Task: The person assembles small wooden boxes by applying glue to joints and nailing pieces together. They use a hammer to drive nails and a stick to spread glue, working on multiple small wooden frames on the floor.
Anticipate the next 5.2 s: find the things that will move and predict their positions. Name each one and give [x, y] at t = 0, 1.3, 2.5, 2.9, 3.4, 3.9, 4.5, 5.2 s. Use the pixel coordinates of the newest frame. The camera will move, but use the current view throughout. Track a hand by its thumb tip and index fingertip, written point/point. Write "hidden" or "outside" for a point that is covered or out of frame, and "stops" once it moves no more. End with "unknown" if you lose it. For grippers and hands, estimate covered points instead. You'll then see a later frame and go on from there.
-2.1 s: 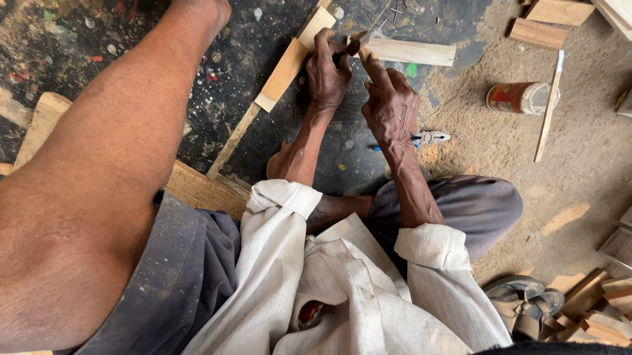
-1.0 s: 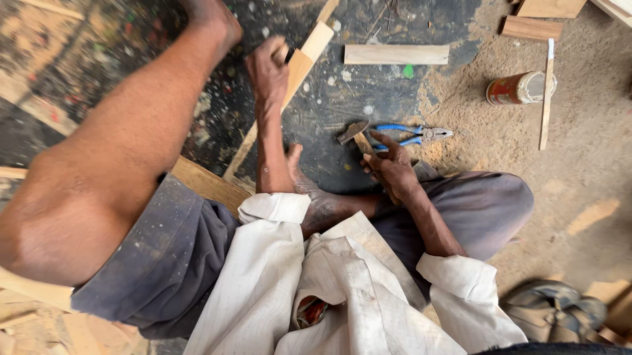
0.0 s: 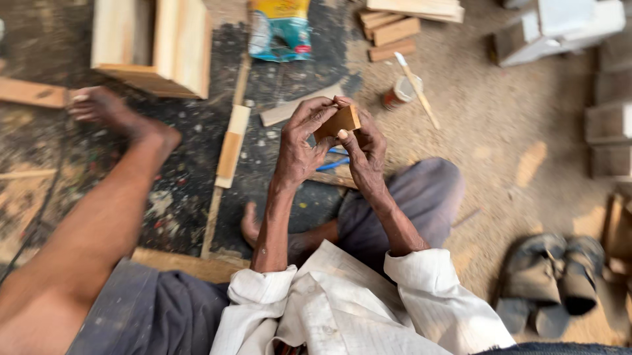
small brown wooden block: [337, 121] [475, 187] [409, 202] [394, 190] [374, 180] [375, 171] [370, 173] [349, 168]
left hand: [338, 139]/[340, 108] [326, 153]/[329, 121] [406, 183]/[414, 169] [382, 158]/[389, 149] [359, 146]/[358, 136] [363, 144]/[369, 127] [356, 144]/[358, 138] [345, 134]/[357, 139]
right hand: [346, 132]/[347, 107] [472, 181]/[471, 177] [428, 201]/[416, 191] [416, 193]/[397, 173] [397, 204]/[377, 178] [390, 184]/[373, 168] [386, 189]/[375, 167] [346, 182]/[351, 164]

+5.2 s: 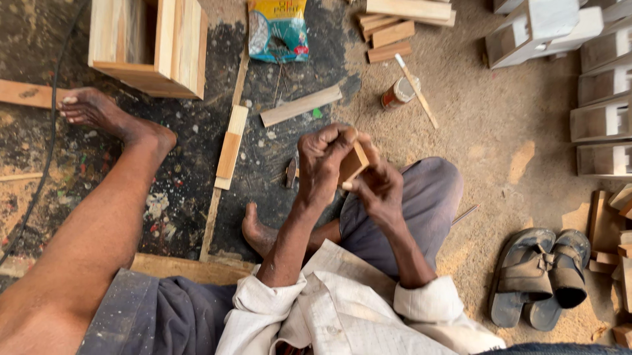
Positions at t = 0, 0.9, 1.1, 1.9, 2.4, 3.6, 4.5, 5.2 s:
small brown wooden block: [353, 164] [314, 129] [310, 132] [309, 136] [307, 135] [309, 134] [317, 131] [316, 131]
thin wooden glue stick: [417, 92] [417, 92] [417, 92] [422, 87] [445, 108] [443, 116] [359, 131] [356, 138]
left hand: [350, 130]/[361, 135] [322, 139]/[315, 118] [314, 138]/[309, 119] [312, 143]/[308, 124] [310, 145]/[307, 124] [312, 142]/[309, 123] [320, 137]/[314, 115] [323, 136]/[317, 116]
right hand: [347, 179]/[352, 162] [349, 137]/[353, 124] [401, 127]/[409, 115] [428, 111]/[419, 103] [447, 108]/[450, 110] [470, 122]/[462, 121] [379, 135]/[377, 130] [373, 154]/[373, 144]

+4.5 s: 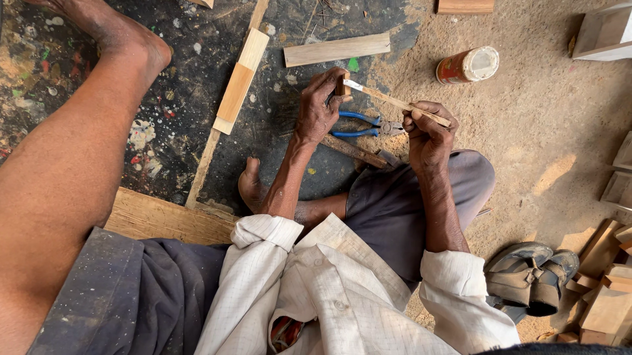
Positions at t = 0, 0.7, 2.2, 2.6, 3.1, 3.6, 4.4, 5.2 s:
thin wooden glue stick: [397, 103] [392, 112] [394, 119] [397, 115] [396, 119] [394, 99] [482, 61] [496, 76]
left hand: [346, 94]/[348, 66] [349, 94]/[350, 68] [351, 91]/[353, 59] [352, 91]/[352, 61] [346, 94]/[348, 67] [345, 94]/[347, 65] [338, 96]/[340, 71] [356, 101]/[361, 79]
right hand: [418, 112]/[417, 106] [405, 134]/[409, 122] [409, 134]/[412, 126] [410, 134]/[414, 126] [408, 135]/[411, 125] [406, 119]/[410, 109] [476, 98]/[486, 84] [374, 127]/[391, 100]

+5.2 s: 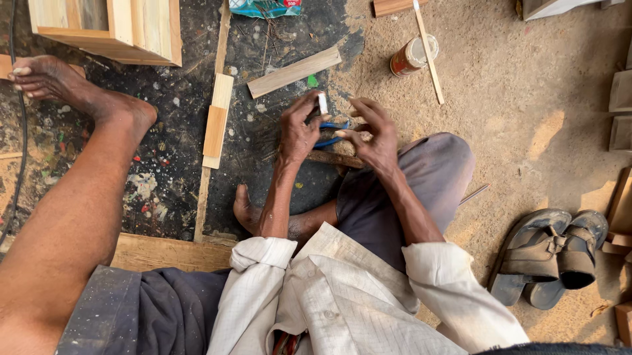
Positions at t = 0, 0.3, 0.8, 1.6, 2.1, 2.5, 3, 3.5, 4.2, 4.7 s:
small brown wooden block: [320, 105] [335, 109] [342, 101] [322, 91] [319, 99] [319, 100] [320, 100] [321, 100] [320, 101] hidden
long pale wooden slat: [294, 72] [294, 72] [294, 73] [267, 102] [274, 106] [272, 107] [272, 107] [271, 107] stops
left hand: [326, 111]/[325, 90] [330, 116]/[337, 94] [326, 77]/[328, 48] [308, 100]/[301, 69] [313, 112]/[311, 85] [310, 113]/[311, 87] [312, 113]/[311, 85] stops
right hand: [346, 129]/[354, 101] [331, 124]/[339, 89] [343, 115]/[344, 91] [321, 102]/[317, 78] [324, 108]/[312, 85] [323, 109]/[312, 85] [322, 108]/[311, 84] [320, 107]/[311, 85] [322, 108]/[313, 81] [323, 115]/[319, 92]

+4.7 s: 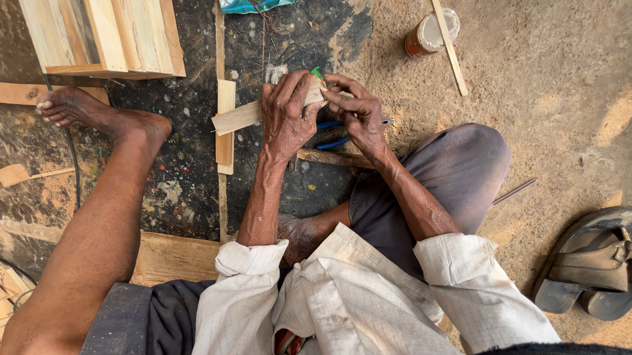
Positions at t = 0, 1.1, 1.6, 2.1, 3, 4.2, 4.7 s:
hammer with wooden handle: [329, 158] [329, 158] [329, 158] [329, 158] [329, 158] [337, 146] [352, 141]
long pale wooden slat: [268, 108] [269, 108] [269, 110] [270, 111] [269, 111] [279, 97] [279, 97]
left hand: [318, 104]/[313, 76] [319, 105]/[315, 75] [318, 105]/[315, 74] [319, 104]/[314, 76] [317, 103]/[312, 75] [332, 90]/[328, 62] [331, 94]/[325, 64]
right hand: [333, 109]/[323, 87] [334, 100]/[317, 77] [334, 99]/[317, 77] [335, 101]/[316, 78] [333, 99]/[315, 79] [338, 155]/[323, 139] [365, 145]/[366, 123]

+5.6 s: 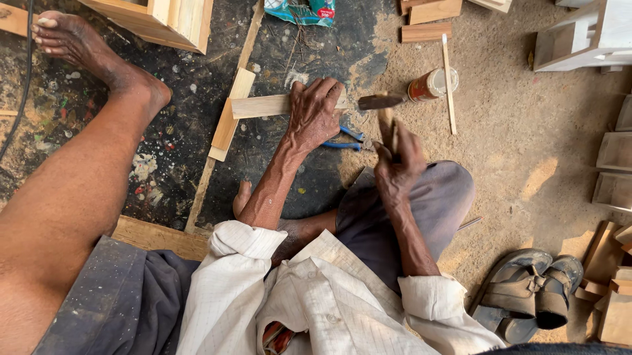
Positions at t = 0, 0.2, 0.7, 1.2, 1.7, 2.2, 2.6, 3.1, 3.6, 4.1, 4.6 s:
hammer with wooden handle: [387, 126] [387, 126] [389, 115] [374, 116] [373, 118] [382, 116] [381, 119] [377, 122] [372, 118] [376, 117] [380, 120]
right hand: [377, 142]/[399, 121] [381, 136]/[399, 114] [387, 124]/[392, 111] [377, 132]/[375, 111] [377, 125]/[376, 108] [380, 128]/[382, 112] [379, 130]/[376, 115] [375, 135]/[374, 110] [379, 128]/[373, 111] stops

